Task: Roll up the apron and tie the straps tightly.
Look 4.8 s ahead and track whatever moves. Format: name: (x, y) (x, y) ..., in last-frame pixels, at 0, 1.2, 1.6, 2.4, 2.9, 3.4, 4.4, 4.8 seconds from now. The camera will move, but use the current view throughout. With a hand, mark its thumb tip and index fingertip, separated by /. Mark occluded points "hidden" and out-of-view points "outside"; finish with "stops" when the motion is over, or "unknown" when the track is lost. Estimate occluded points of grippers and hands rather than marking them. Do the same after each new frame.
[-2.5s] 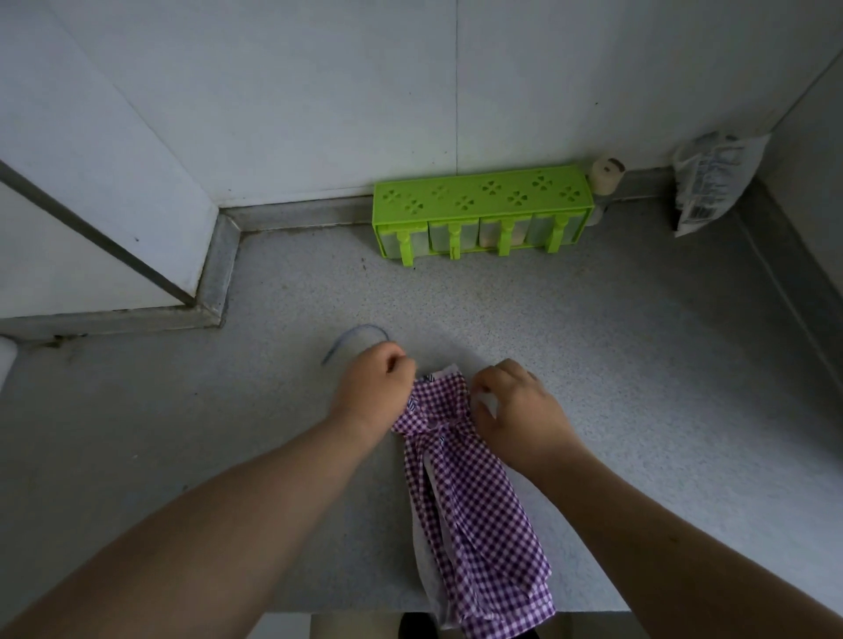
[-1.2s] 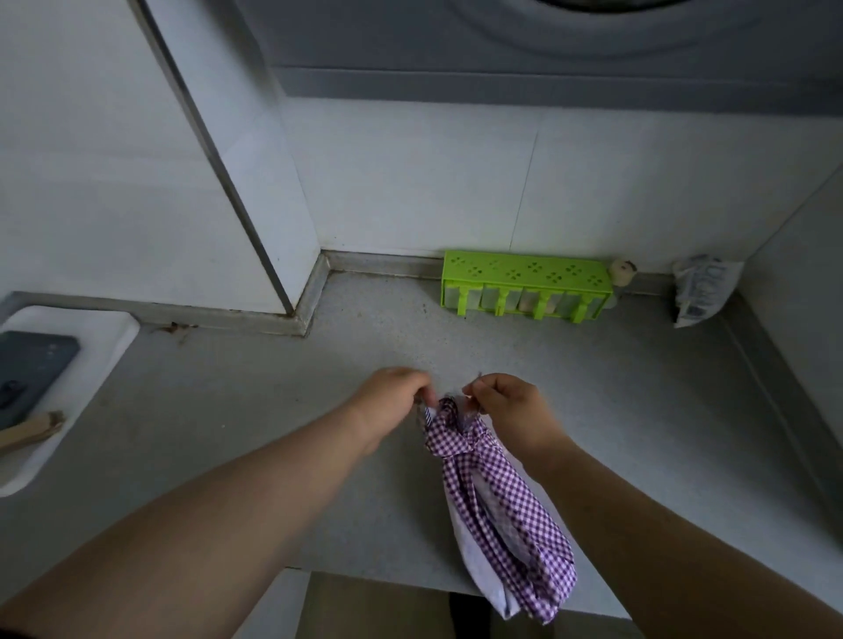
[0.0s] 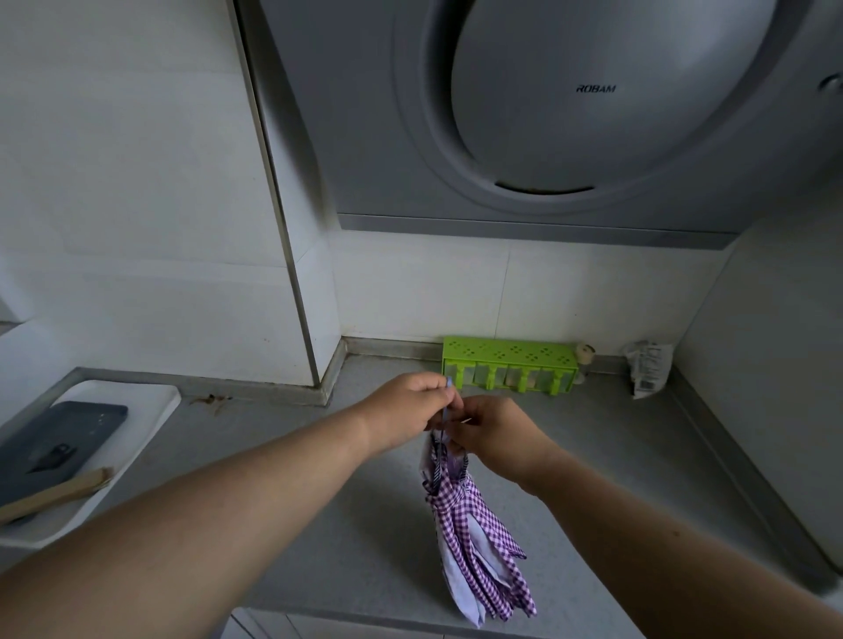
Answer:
purple checkered apron: (474, 530) (478, 517) (472, 514) (477, 512) (486, 516) (483, 522) (491, 526) (489, 527)
left hand: (451, 389)/(463, 410) (448, 412)/(449, 428) (444, 416)/(444, 431) (434, 401)/(449, 414) (434, 410)/(451, 412) (433, 419)/(432, 418) (432, 434)/(435, 428) (436, 431)/(438, 429)
right hand: (454, 427)/(437, 429) (465, 419)/(448, 415) (456, 414)/(458, 418) (467, 408)/(466, 417) (475, 412)/(466, 417) (449, 411)/(439, 416) (439, 427)/(438, 429) (446, 420)/(445, 426)

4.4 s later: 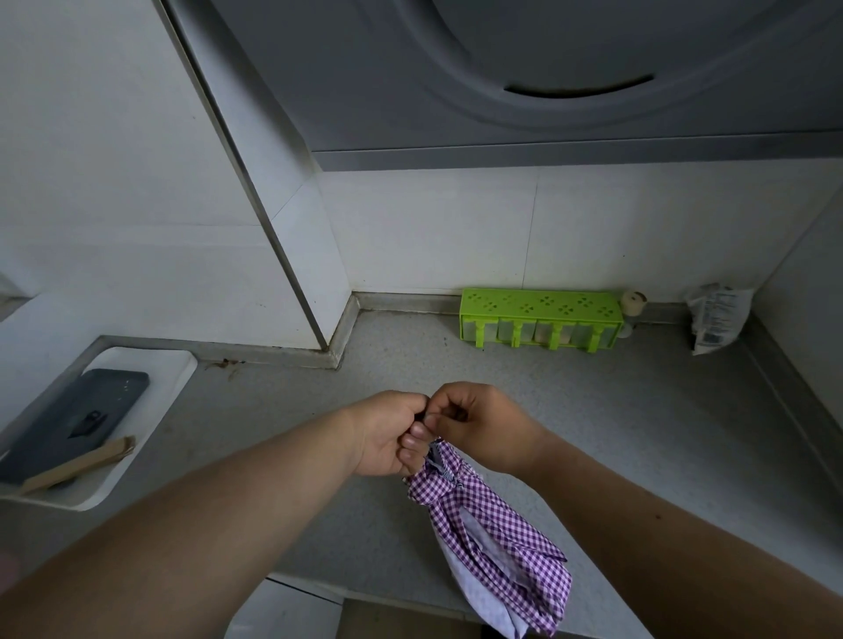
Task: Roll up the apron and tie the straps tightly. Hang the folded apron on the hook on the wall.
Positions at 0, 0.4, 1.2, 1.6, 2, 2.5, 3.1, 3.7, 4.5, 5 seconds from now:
purple checkered apron: (490, 539) (489, 538) (482, 539) (481, 537) (479, 535) (476, 539) (467, 517) (350, 461) (131, 453) (146, 268)
left hand: (429, 421)/(427, 421) (431, 420)/(433, 419) (423, 417)/(422, 421) (416, 416)/(414, 428) (389, 398)/(389, 411) (369, 385)/(373, 395) (421, 415)/(396, 398) (362, 345)/(380, 351) (126, 231)/(145, 272) outside
right hand: (431, 419)/(430, 423) (442, 408)/(442, 415) (449, 416)/(439, 422) (437, 421)/(422, 421) (417, 417)/(421, 419) (421, 436)/(424, 445) (425, 403)/(415, 402) (396, 361)/(355, 326) (144, 233)/(173, 254) outside

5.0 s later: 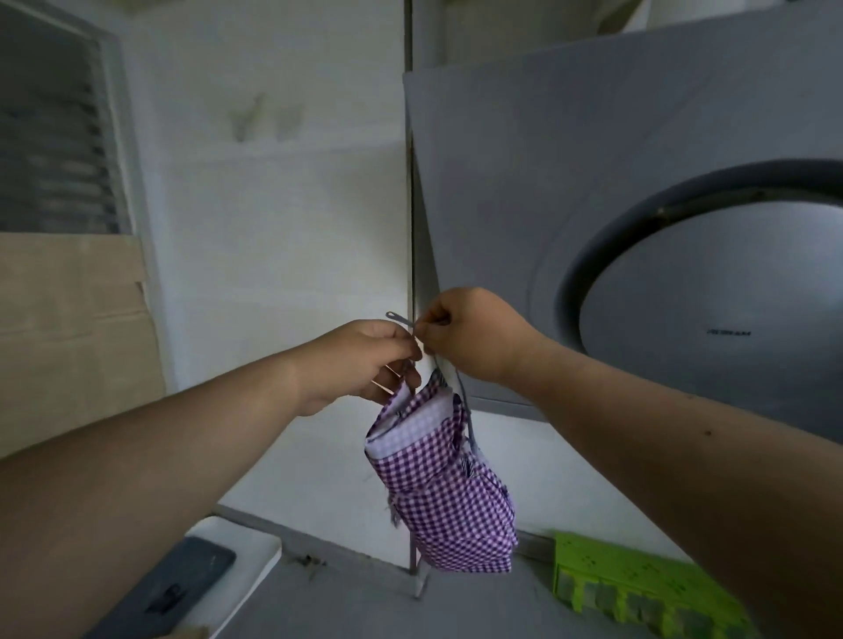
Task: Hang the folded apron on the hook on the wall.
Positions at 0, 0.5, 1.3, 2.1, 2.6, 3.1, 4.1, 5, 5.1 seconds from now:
purple checkered apron: (444, 482) (358, 373) (267, 257) (243, 238) (255, 251) (252, 257) (247, 257) stops
left hand: (413, 353)/(417, 361) (341, 260)/(345, 275) (226, 201)/(233, 201) (205, 174)/(208, 172) (219, 206)/(234, 213) (223, 213)/(239, 219) (217, 211)/(234, 218) (225, 227)/(237, 229) (226, 229)/(242, 237)
right hand: (425, 325)/(425, 342) (351, 225)/(351, 245) (243, 129)/(255, 142) (242, 124)/(241, 125) (242, 175)/(255, 181) (223, 192)/(232, 200) (244, 161)/(246, 157) (231, 207)/(237, 218) (231, 204)/(233, 222)

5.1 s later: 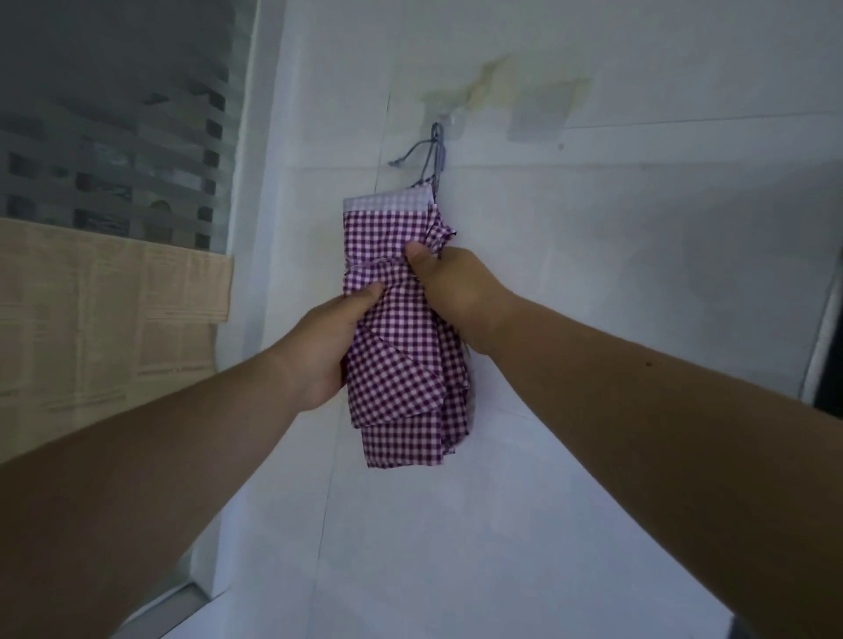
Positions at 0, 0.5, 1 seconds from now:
left hand: (388, 283)/(401, 296) (383, 368)/(391, 372) (378, 374)/(374, 383)
right hand: (409, 241)/(401, 271) (400, 347)/(406, 357) (392, 360)/(414, 380)

